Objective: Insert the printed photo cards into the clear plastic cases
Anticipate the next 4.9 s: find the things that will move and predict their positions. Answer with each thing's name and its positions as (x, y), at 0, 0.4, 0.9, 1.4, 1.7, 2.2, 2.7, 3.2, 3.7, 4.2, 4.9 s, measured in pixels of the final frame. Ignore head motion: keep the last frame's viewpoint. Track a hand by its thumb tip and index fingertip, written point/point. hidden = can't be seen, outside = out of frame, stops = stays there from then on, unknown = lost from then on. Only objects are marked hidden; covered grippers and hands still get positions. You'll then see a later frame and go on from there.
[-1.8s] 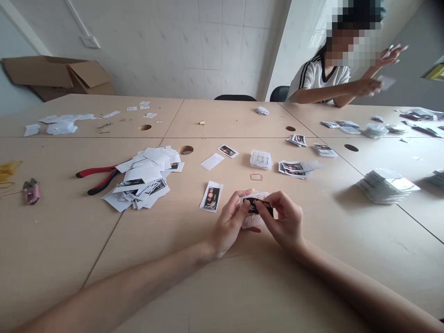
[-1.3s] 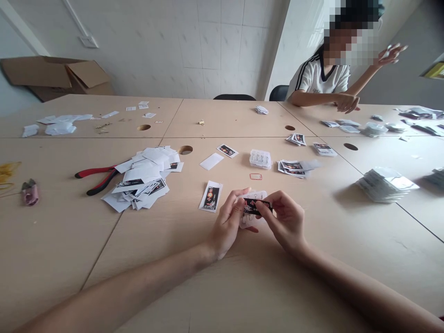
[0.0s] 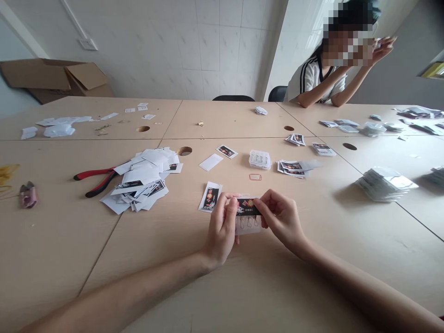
clear plastic case with photo card: (248, 215) (247, 215) (247, 214) (247, 216) (247, 216) (247, 215) (248, 215) (246, 212) (255, 207) (256, 200) (257, 197)
left hand: (237, 201)/(242, 203) (236, 201)/(242, 203) (237, 202)/(241, 204) (238, 202)/(242, 203) (237, 202)/(241, 203) (238, 202)/(242, 203) (237, 203)/(242, 203) (232, 198)/(239, 201) (244, 204)/(243, 203) (246, 205)/(242, 194) (249, 207)/(251, 199)
right hand: (256, 203)/(263, 213) (255, 202)/(262, 213) (256, 202)/(262, 213) (256, 202)/(263, 212) (255, 202)/(262, 212) (255, 201)/(263, 211) (255, 200)/(263, 212) (265, 188)/(260, 204) (255, 198)/(257, 196) (253, 204)/(258, 187) (253, 205)/(264, 180)

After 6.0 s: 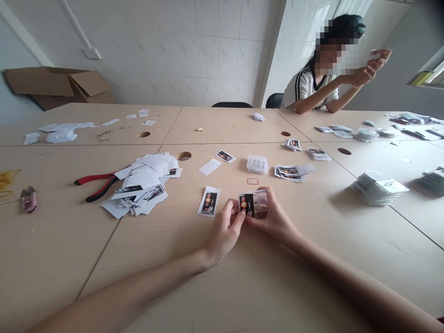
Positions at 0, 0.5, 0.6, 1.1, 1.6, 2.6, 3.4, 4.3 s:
left hand: (247, 210)/(249, 207) (247, 210)/(248, 209) (247, 209)/(248, 210) (246, 210)/(247, 211) (247, 209)/(248, 215) (247, 208)/(245, 221) (246, 209)/(249, 210) (245, 208)/(245, 217)

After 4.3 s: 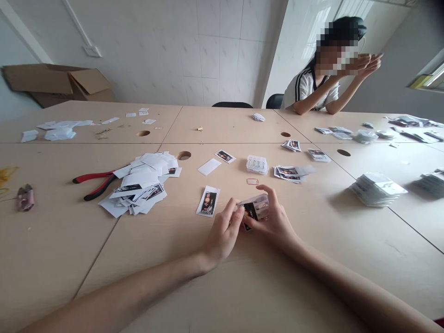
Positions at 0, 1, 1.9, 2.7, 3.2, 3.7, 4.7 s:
clear plastic case with photo card: (254, 209) (256, 212) (258, 218) (256, 220) (257, 206) (249, 202) (246, 211)
left hand: (244, 209)/(245, 218) (245, 211)/(244, 225) (246, 211)/(245, 226) (246, 210)/(255, 222) (252, 218)/(251, 217) (248, 214)/(245, 211) (252, 217)/(247, 200)
right hand: (245, 217)/(255, 191) (246, 216)/(256, 204) (249, 213)/(256, 209) (251, 210)/(255, 213) (250, 211)/(266, 191) (250, 208)/(253, 184) (252, 211)/(247, 188)

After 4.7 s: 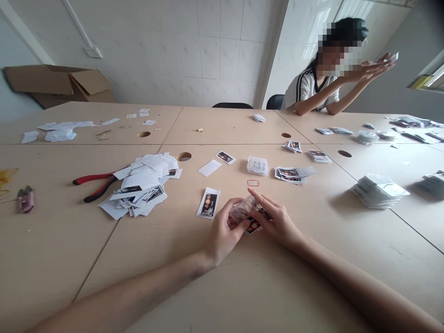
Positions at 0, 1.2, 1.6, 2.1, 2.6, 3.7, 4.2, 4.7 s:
clear plastic case with photo card: (246, 213) (248, 213) (247, 217) (246, 219) (245, 220) (247, 213) (249, 214) (255, 228)
left hand: (252, 220)/(247, 202) (251, 219)/(244, 211) (254, 228)/(248, 209) (253, 229)/(245, 217) (251, 227)/(242, 216) (247, 215)/(247, 210) (249, 217)/(252, 211) (257, 228)/(253, 218)
right hand: (253, 214)/(248, 189) (267, 195)/(256, 195) (254, 209)/(256, 210) (255, 210)/(259, 216) (256, 209)/(252, 214) (249, 228)/(250, 209) (254, 216)/(259, 216) (258, 207)/(264, 220)

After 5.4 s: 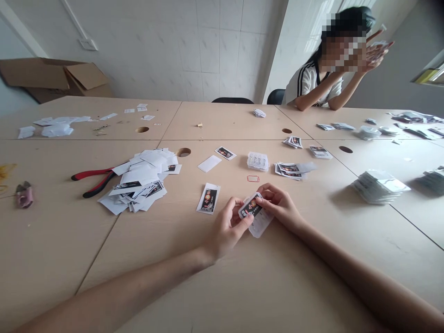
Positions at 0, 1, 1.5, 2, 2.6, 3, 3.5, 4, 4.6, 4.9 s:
clear plastic case with photo card: (257, 215) (259, 197) (322, 185) (398, 169) (327, 164) (352, 152) (331, 169) (313, 182) (394, 148) (435, 154)
left hand: (255, 217)/(251, 210) (240, 213)/(238, 200) unknown

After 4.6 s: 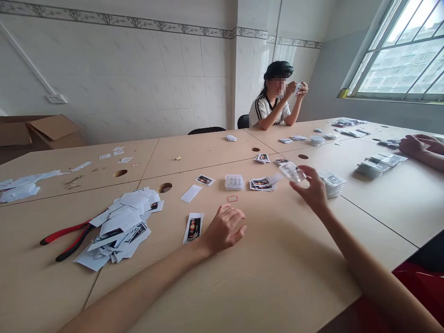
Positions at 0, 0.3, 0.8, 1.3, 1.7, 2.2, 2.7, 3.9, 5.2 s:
clear plastic case with photo card: (291, 172) (323, 167) (335, 171) (327, 176) (325, 175) (342, 176) (357, 166) (370, 169) (370, 169)
stack of filled plastic cases: (332, 184) (332, 184) (332, 184) (324, 185) (324, 182) (341, 184) (357, 173) (369, 177) (369, 177)
clear plastic case without card: (234, 181) (234, 181) (234, 181) (234, 181) (234, 181) (234, 181) (234, 181) (234, 181) (237, 203)
left hand: (244, 227)/(246, 222) (244, 228)/(246, 222) (244, 227)/(246, 223) (242, 230)/(245, 223) (243, 229)/(245, 223) (243, 229)/(246, 223) (243, 229)/(245, 223) (244, 232)/(245, 226) (233, 216)/(227, 199)
right hand: (291, 182)/(298, 167) (319, 173)/(327, 163) (333, 175)/(349, 162) (320, 181)/(333, 168) (318, 192)/(330, 172) (336, 193)/(346, 172) (353, 181)/(363, 165) (229, 198)/(227, 181) (234, 186)/(234, 183)

